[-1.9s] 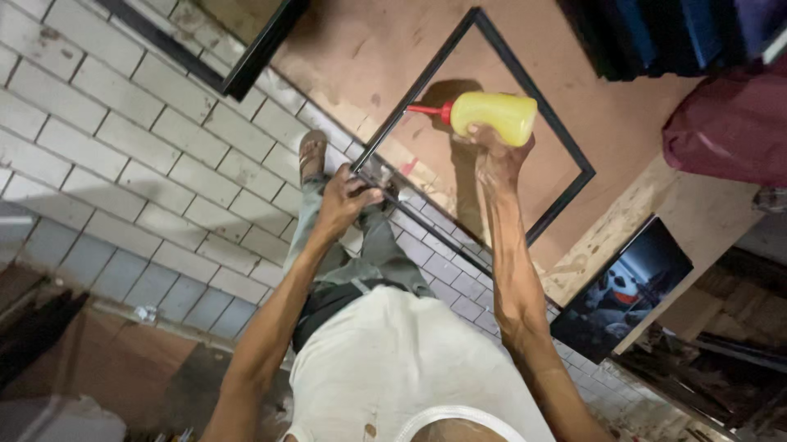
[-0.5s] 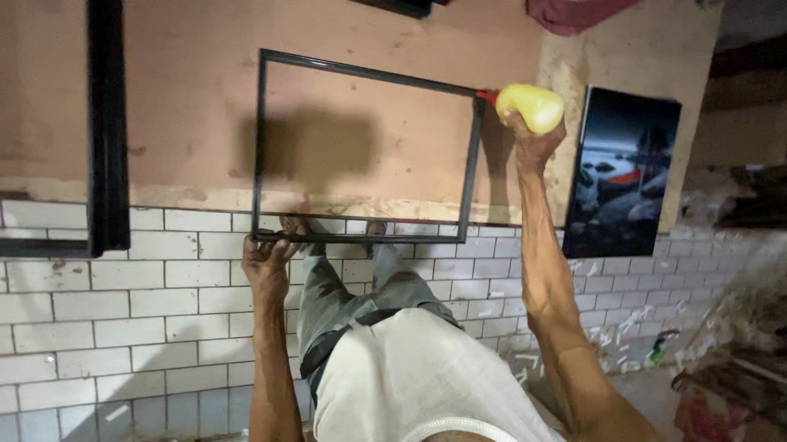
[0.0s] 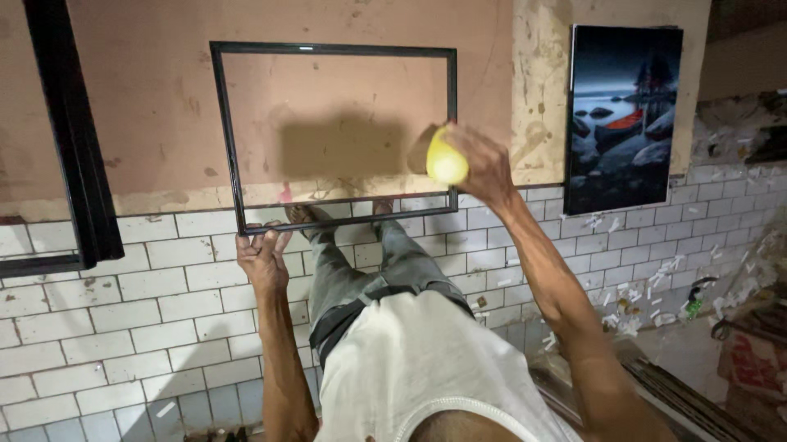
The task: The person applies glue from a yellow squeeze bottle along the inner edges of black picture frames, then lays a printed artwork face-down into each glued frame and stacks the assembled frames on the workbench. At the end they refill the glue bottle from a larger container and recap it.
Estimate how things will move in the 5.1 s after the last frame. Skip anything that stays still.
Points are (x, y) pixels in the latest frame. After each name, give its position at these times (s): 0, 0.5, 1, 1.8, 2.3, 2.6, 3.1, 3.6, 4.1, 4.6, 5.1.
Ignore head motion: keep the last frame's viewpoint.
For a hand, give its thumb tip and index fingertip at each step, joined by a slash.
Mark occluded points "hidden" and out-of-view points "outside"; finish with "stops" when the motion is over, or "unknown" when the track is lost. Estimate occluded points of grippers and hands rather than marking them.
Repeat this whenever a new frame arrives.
yellow glue bottle with red nozzle: (446, 160) (449, 211) (243, 189) (469, 176) (464, 74) stops
black picture frame: (339, 135) (331, 137) (322, 144) (328, 141) (319, 138) stops
left hand: (273, 232)/(257, 226) (269, 233)/(255, 226) (221, 245)/(255, 219) (249, 229)/(241, 221) (247, 244)/(252, 237) (352, 244)/(350, 239) (555, 209)/(565, 178) (557, 202)/(563, 168) stops
right hand: (437, 171)/(447, 135) (447, 221)/(447, 187) (250, 207)/(243, 169) (462, 188)/(465, 172) (490, 54)/(452, 41) (489, 84)/(452, 77) (629, 63)/(651, 55) (638, 33)/(635, 45) (600, 20)/(615, 10) (528, 43)/(535, 39) (525, 40)/(539, 37)

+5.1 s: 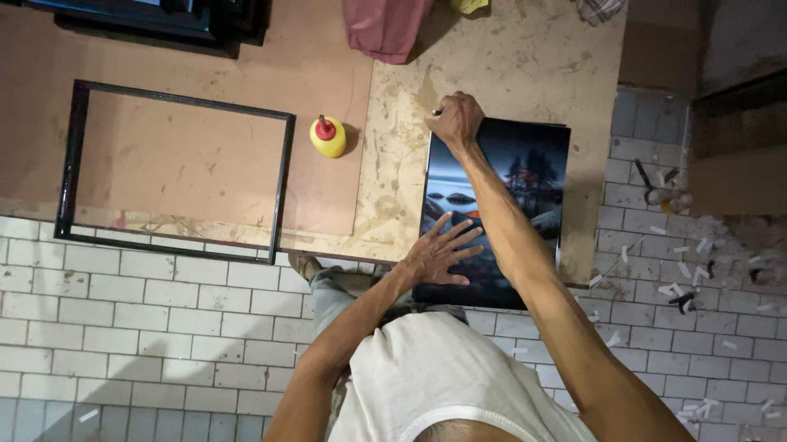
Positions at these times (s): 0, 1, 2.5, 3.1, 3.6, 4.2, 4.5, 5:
black picture frame: (176, 172) (176, 172) (144, 179) (133, 174) (144, 169) (136, 172) (136, 170) (107, 176)
red canoe lake print: (494, 211) (401, 201) (137, 181) (130, 174) (143, 169) (136, 172) (137, 170) (107, 176)
left hand: (467, 284)/(481, 247) (317, 229)/(326, 222) (98, 194)/(87, 177) (107, 202)/(74, 180) (108, 204)/(74, 176) (89, 215)/(80, 198) (104, 226)/(111, 228) (82, 223)/(101, 226)

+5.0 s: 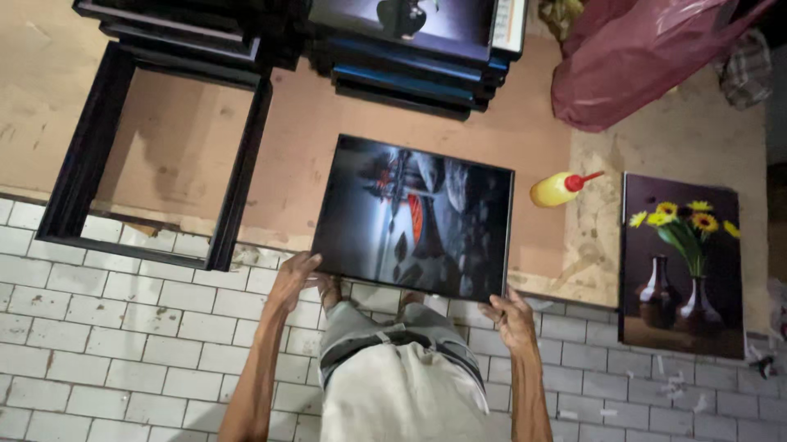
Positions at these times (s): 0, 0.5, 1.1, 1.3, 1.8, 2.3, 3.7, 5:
yellow glue bottle with red nozzle: (557, 189) (557, 189) (557, 189) (557, 189) (557, 189) (557, 189) (362, 226) (374, 150)
black picture frame: (414, 217) outside outside outside outside hidden hidden hidden
black picture frame: hidden hidden hidden hidden (155, 155) (313, 210) (392, 214) (398, 214)
red canoe lake print: (414, 217) outside outside outside outside hidden hidden hidden
left hand: (317, 257)/(320, 261) (292, 98)/(288, 89) outside (262, 126)/(233, 110) (212, 208)/(211, 203) (282, 305)/(291, 300) (329, 271)/(317, 252) (334, 284)/(321, 265)
right hand: (496, 298)/(499, 280) (552, 164)/(564, 134) (526, 29)/(524, 27) (519, 137)/(515, 134) (472, 236)/(470, 231) (582, 228)/(548, 223) (352, 238)/(354, 216) (364, 159)/(366, 146)

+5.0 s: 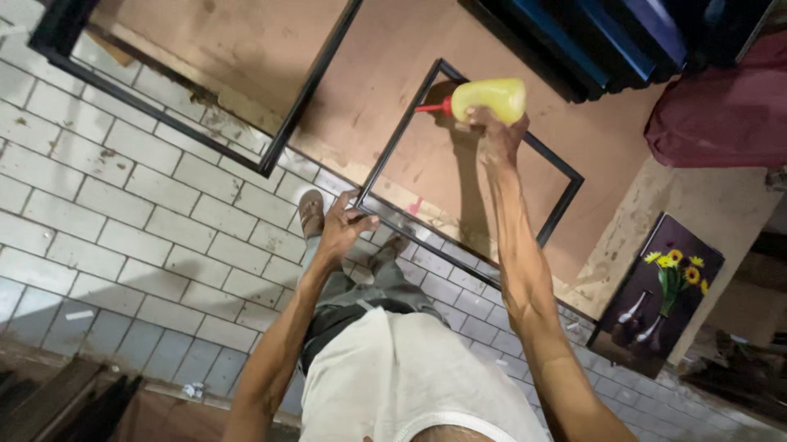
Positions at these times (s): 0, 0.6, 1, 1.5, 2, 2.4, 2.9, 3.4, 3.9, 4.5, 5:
yellow glue bottle with red nozzle: (486, 101) (499, 104) (588, 171) (612, 204) (529, 289) (513, 319) (465, 226) (430, 193) (565, 276) (613, 218) (606, 210)
black picture frame: (467, 174) (470, 177) (475, 180) (475, 186) (476, 189) (477, 186) (480, 188) stops
left hand: (375, 220)/(362, 193) (374, 219)/(366, 203) (365, 216)/(360, 204) (355, 213)/(341, 204) (361, 215)/(347, 202) (363, 216)/(348, 206) (377, 215)/(366, 204) (330, 190)/(358, 187) (317, 188)/(345, 193) (352, 236)/(354, 240) (524, 316)/(526, 306)
right hand: (474, 107)/(481, 93) (477, 101)/(506, 80) (565, 164)/(586, 158) (590, 189)/(615, 184) (518, 283)/(532, 269) (501, 315)/(517, 298) (453, 241)/(460, 208) (406, 203)/(426, 169) (549, 273)/(554, 264) (618, 206)/(616, 186) (648, 294)/(655, 292)

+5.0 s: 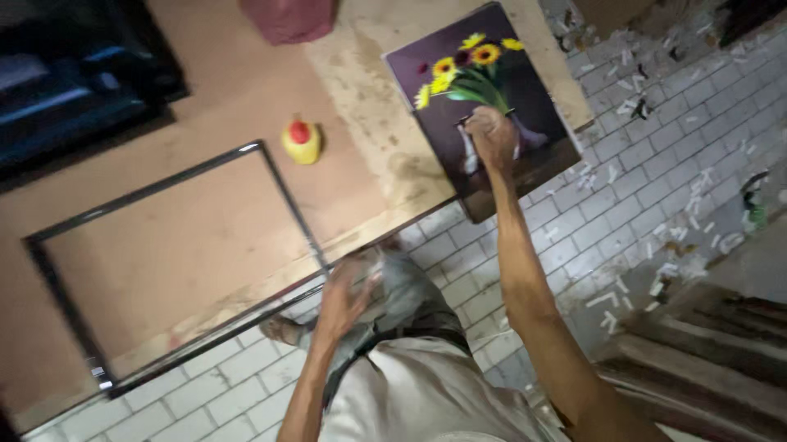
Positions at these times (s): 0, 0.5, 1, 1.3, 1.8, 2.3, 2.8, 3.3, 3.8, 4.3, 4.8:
black picture frame: (182, 268) (182, 268) (182, 268) (182, 268) (182, 268) (182, 268) (182, 268) (182, 268) (176, 262) (184, 257) (187, 248)
yellow flowers and vases print: (482, 110) (482, 110) (482, 110) (482, 110) (508, 68) (354, 98) (173, 297) (192, 254) (191, 255) (197, 251) (197, 242)
left hand: (373, 278)/(371, 266) (505, 198)/(488, 151) (507, 190)/(488, 145) (507, 187)/(489, 143) (473, 195)/(465, 163) (247, 263)/(244, 230) (70, 366)/(37, 350) (104, 289)/(78, 271) (102, 290)/(79, 271) (132, 326)/(97, 321) (143, 347)/(147, 334)
right hand: (462, 115)/(471, 102) (478, 24)/(496, 13) outside/(492, 8) (478, 1)/outside outside (543, 86)/(546, 49) (331, 301)/(332, 254) (337, 277)/(336, 236) (336, 277)/(337, 239) (339, 259)/(349, 235) (346, 245)/(345, 236)

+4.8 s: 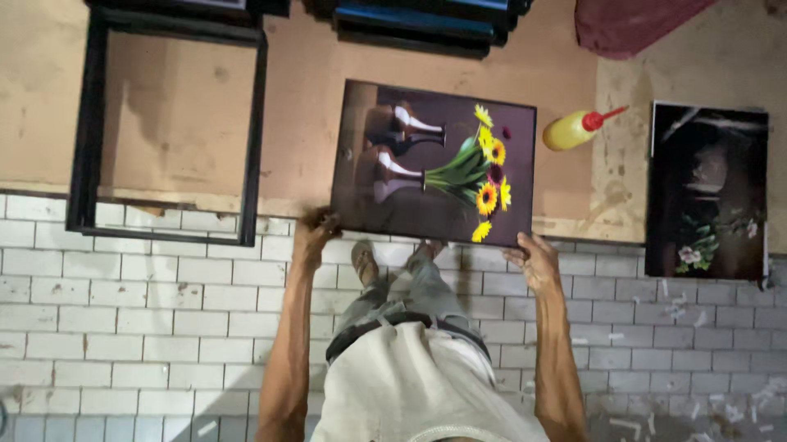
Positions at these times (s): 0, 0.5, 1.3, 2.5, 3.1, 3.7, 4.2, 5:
yellow glue bottle with red nozzle: (572, 130) (572, 130) (572, 130) (572, 130) (572, 130) (576, 128) (683, 106) (383, 201)
black picture frame: (434, 163) (462, 113) outside outside outside hidden hidden hidden
black picture frame: hidden hidden hidden hidden (153, 130) (388, 193) (413, 173) (431, 162)
yellow flowers and vases print: (434, 163) (462, 113) outside outside outside hidden hidden hidden
left hand: (334, 215)/(335, 208) (303, 199)/(312, 179) outside outside (226, 184)/(218, 177) (353, 277)/(365, 261) (339, 256)/(304, 249) (376, 246)/(346, 222)
right hand: (520, 236)/(516, 229) (635, 191)/(620, 212) outside outside (517, 187)/(514, 185) (592, 115)/(552, 107) (658, 114)/(668, 90) (391, 206)/(389, 183)

